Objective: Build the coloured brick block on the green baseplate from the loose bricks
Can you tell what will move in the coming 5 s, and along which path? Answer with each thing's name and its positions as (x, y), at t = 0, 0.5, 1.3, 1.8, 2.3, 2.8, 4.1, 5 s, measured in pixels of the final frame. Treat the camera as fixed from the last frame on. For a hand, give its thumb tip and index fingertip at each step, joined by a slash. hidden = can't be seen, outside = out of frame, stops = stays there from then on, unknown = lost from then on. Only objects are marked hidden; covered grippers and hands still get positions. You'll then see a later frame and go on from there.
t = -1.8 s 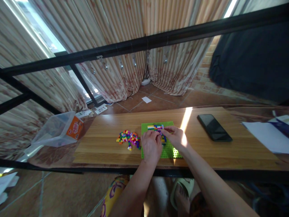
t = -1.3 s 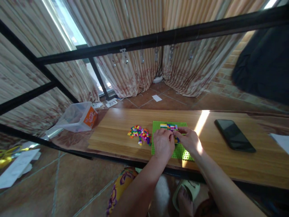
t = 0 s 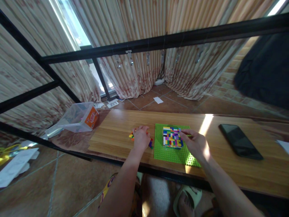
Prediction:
left hand: (148, 134)/(149, 129) (158, 132)/(157, 125) (173, 137)/(173, 130) (172, 137)/(173, 133) (172, 139)/(172, 136) (174, 144)/(175, 139) (174, 142)/(175, 136) (168, 137)/(167, 130)
right hand: (180, 133)/(179, 132) (180, 131)/(179, 131) (173, 138)/(169, 133) (173, 137)/(170, 134) (183, 133)/(179, 130) (174, 136)/(172, 135) (179, 132)/(182, 128) (177, 132)/(179, 126)

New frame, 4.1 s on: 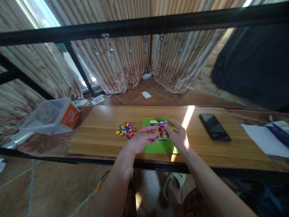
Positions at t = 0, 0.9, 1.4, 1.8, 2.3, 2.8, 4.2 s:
left hand: (160, 135)/(160, 129) (154, 131)/(153, 124) (159, 131)/(158, 123) (159, 130)/(156, 126) (159, 130)/(162, 131) (159, 129)/(160, 124) (153, 129)/(157, 126)
right hand: (165, 125)/(167, 120) (163, 125)/(164, 119) (158, 128)/(157, 127) (164, 125)/(162, 125) (172, 120)/(172, 122) (171, 122)/(171, 123) (161, 127)/(160, 126)

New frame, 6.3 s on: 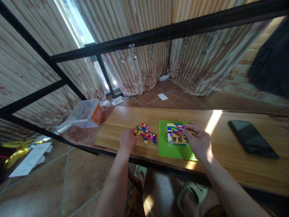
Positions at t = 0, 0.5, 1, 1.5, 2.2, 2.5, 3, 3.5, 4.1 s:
left hand: (137, 136)/(135, 136) (146, 133)/(146, 134) (176, 137)/(175, 138) (177, 133)/(176, 134) (174, 132)/(174, 135) (173, 134)/(175, 136) (173, 133)/(175, 136) (175, 132)/(175, 136) (175, 131)/(176, 137)
right hand: (183, 129)/(183, 127) (186, 127)/(185, 124) (174, 137)/(170, 132) (176, 135)/(173, 132) (181, 134)/(178, 131) (180, 134)/(178, 133) (180, 133)/(180, 131) stops

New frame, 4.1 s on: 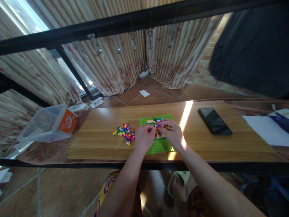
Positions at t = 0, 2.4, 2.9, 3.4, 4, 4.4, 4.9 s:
right hand: (159, 128)/(158, 124) (155, 128)/(153, 118) (148, 132)/(150, 117) (151, 126)/(151, 119) (151, 125)/(153, 120) (150, 126)/(152, 120) (149, 122)/(147, 119)

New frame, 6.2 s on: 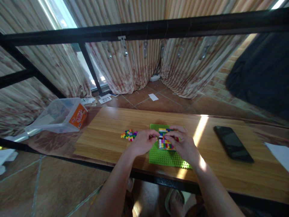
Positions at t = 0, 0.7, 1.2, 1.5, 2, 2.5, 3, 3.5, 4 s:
left hand: (155, 139)/(162, 138) (158, 141)/(165, 138) (158, 142)/(166, 138) (158, 141)/(165, 138) (157, 136)/(161, 131) (158, 138)/(160, 130) (153, 140)/(161, 139) (155, 143)/(163, 140) (156, 142)/(163, 142)
right hand: (167, 135)/(165, 136) (170, 132)/(169, 129) (168, 134)/(167, 131) (168, 134)/(166, 131) (164, 135)/(163, 131) (164, 134)/(162, 135) (163, 136)/(161, 135) (167, 134)/(166, 130) (166, 134)/(164, 130)

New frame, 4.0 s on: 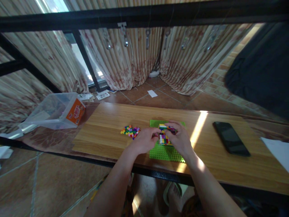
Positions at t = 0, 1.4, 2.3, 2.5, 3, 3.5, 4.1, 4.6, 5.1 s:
left hand: (156, 138)/(163, 137) (159, 132)/(161, 124) (158, 132)/(162, 124) (158, 132)/(162, 124) (158, 128)/(159, 124) (159, 127)/(159, 124) (158, 128)/(158, 124) (119, 133)/(122, 129) (122, 134)/(127, 132)

